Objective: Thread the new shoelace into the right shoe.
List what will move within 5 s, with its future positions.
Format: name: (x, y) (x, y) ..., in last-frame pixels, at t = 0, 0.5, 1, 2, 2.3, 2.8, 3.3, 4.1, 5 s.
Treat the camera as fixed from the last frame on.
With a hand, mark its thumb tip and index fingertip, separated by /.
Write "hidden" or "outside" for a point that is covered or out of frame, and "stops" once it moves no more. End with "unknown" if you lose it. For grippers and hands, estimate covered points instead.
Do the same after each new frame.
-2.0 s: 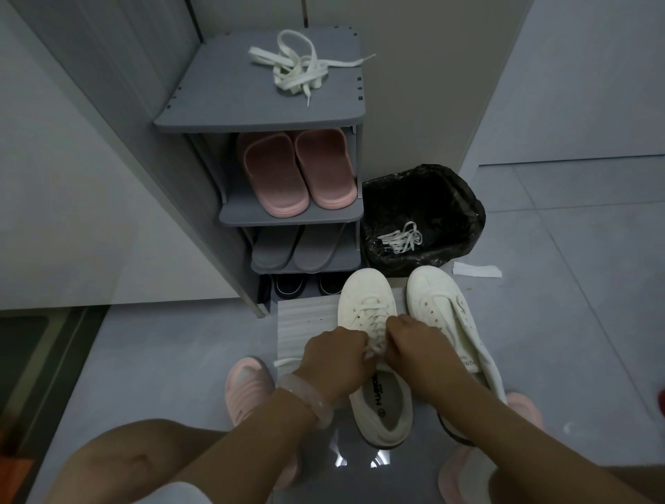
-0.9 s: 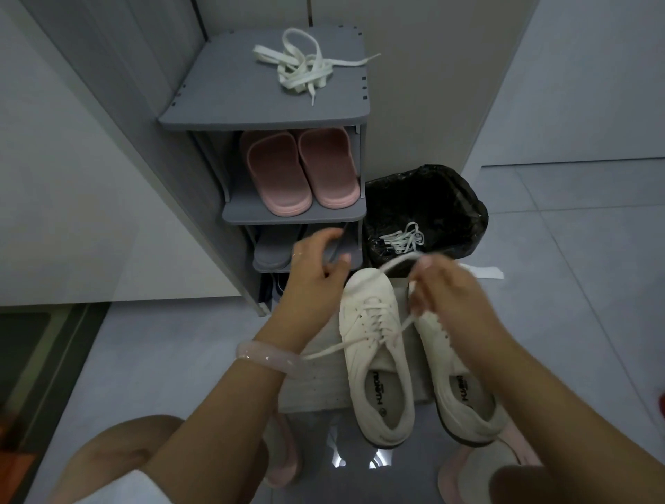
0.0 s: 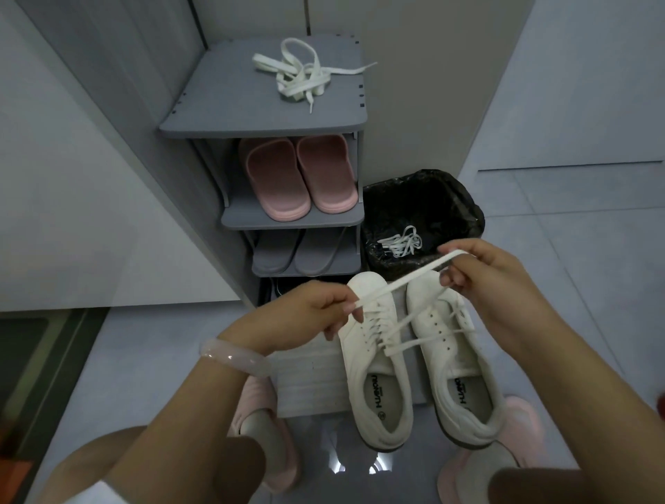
flat white shoelace: (400, 312) (392, 321) (393, 328) stops
left hand: (354, 302)/(363, 319) (356, 349)/(359, 353) (356, 348)/(353, 348) (349, 331)/(347, 338) (350, 337)/(350, 339) (348, 330)/(346, 335) (332, 312)/(333, 320) (354, 342)/(351, 342) (365, 336)/(367, 337)
right hand: (450, 259)/(435, 252) (418, 293)/(413, 250) (387, 363)/(378, 377) (364, 364)/(358, 375) (366, 371)/(356, 371) (362, 357)/(359, 376) (367, 358)/(365, 380) (371, 372)/(351, 364) (372, 374)/(357, 373)

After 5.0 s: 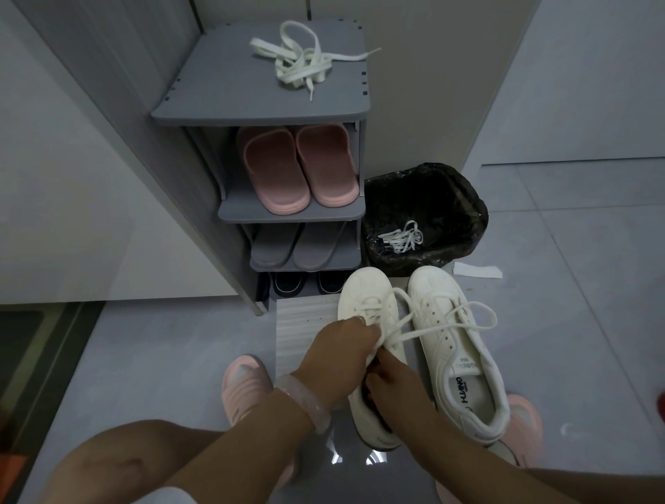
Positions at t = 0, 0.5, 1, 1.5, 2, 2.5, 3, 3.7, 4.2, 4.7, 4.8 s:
left hand: (365, 334)/(367, 335) (367, 336)/(371, 344) (351, 338)/(350, 340) (355, 341)/(356, 339) (356, 348)/(351, 350) (353, 345)/(354, 350) (360, 342)/(355, 348) (365, 338)/(356, 347) (375, 344)/(366, 356) (365, 341)/(354, 348) (364, 340)/(357, 341)
right hand: (372, 373)/(357, 372) (373, 374)/(357, 370) (374, 369)/(351, 362) (375, 369)/(353, 363) (374, 369)/(364, 377) (378, 369)/(364, 374) (378, 364)/(359, 367) (380, 358)/(362, 365) (372, 362)/(363, 362) (371, 347)/(365, 360) (368, 345)/(365, 359)

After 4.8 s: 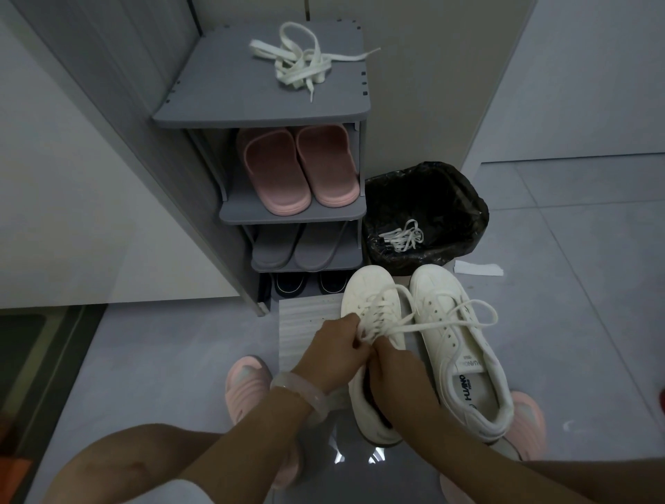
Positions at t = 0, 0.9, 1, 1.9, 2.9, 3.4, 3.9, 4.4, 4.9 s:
flat white shoelace: (394, 326) (425, 309) (422, 312) (384, 331) (380, 330) (379, 330) (379, 329) (382, 328) (376, 328)
left hand: (367, 339)/(360, 340) (376, 342)/(370, 339) (375, 340)/(369, 339) (380, 342)/(375, 339) (369, 318)/(365, 326) (368, 328)/(367, 332) (368, 321)/(367, 324) (373, 322)/(370, 317) (359, 320)/(363, 328)
right hand: (371, 344)/(369, 358) (532, 215)/(536, 228) (509, 218)/(518, 239) (389, 335)/(395, 335) (383, 325)/(390, 331) (387, 326)/(398, 338) (389, 321)/(386, 313) (383, 328)/(387, 324) (389, 321)/(390, 320)

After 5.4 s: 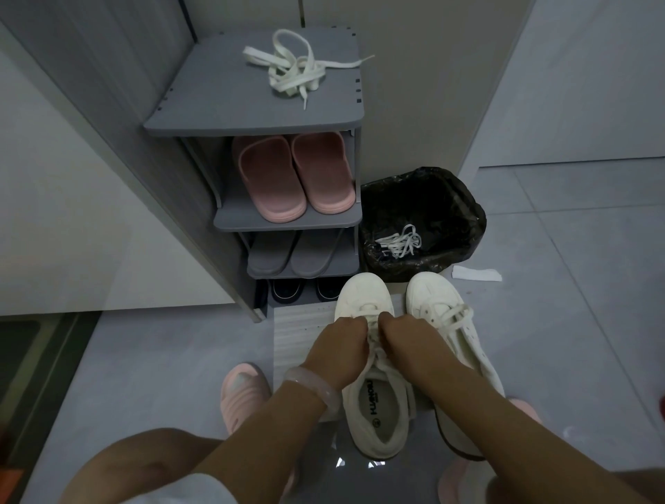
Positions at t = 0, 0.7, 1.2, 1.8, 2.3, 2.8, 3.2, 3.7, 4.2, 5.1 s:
left hand: (363, 330)/(362, 337) (352, 328)/(356, 333) (364, 318)/(363, 315) (363, 319)/(361, 320) (357, 318)/(360, 319) (359, 312)/(357, 303) (355, 311)/(359, 306) (352, 309)/(353, 306) (376, 366)/(367, 324) (350, 345)/(351, 329)
right hand: (388, 331)/(380, 331) (386, 322)/(385, 323) (382, 321)/(377, 313) (387, 312)/(383, 309) (384, 310)/(379, 305) (382, 309)/(378, 300) (384, 307)/(381, 297) (385, 307)/(381, 297) (369, 372)/(366, 323) (375, 357)/(380, 332)

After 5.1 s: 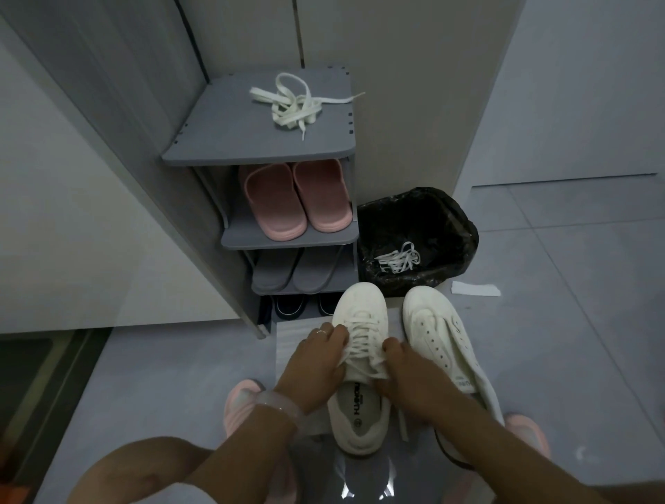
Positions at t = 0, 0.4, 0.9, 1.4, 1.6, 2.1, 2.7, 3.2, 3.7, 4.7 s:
left hand: (348, 355)/(349, 340) (351, 345)/(347, 346) (338, 331)/(339, 324) (346, 339)/(352, 342) (357, 346)/(354, 345) (352, 341)/(346, 345) (346, 332)/(345, 337) (350, 333)/(350, 337) (349, 323)/(349, 326) (349, 325)/(349, 328)
right hand: (371, 367)/(377, 343) (368, 353)/(371, 351) (378, 344)/(383, 346) (371, 349)/(374, 349) (375, 341)/(374, 345) (369, 336)/(369, 339) (369, 333)/(368, 326) (371, 331)/(370, 331) (375, 330)/(372, 328) (373, 329)/(371, 326)

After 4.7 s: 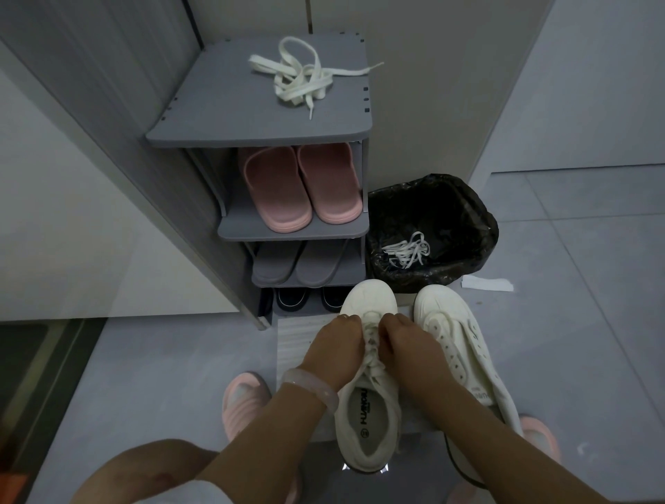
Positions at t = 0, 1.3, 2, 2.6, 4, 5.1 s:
left hand: (357, 326)/(356, 329) (348, 314)/(350, 308) (377, 320)/(377, 323) (364, 310)/(364, 304) (359, 370)/(351, 343) (345, 326)/(351, 334)
right hand: (383, 332)/(380, 328) (388, 328)/(386, 323) (386, 332)/(386, 328) (390, 333)/(386, 321) (377, 374)/(397, 376) (388, 332)/(392, 332)

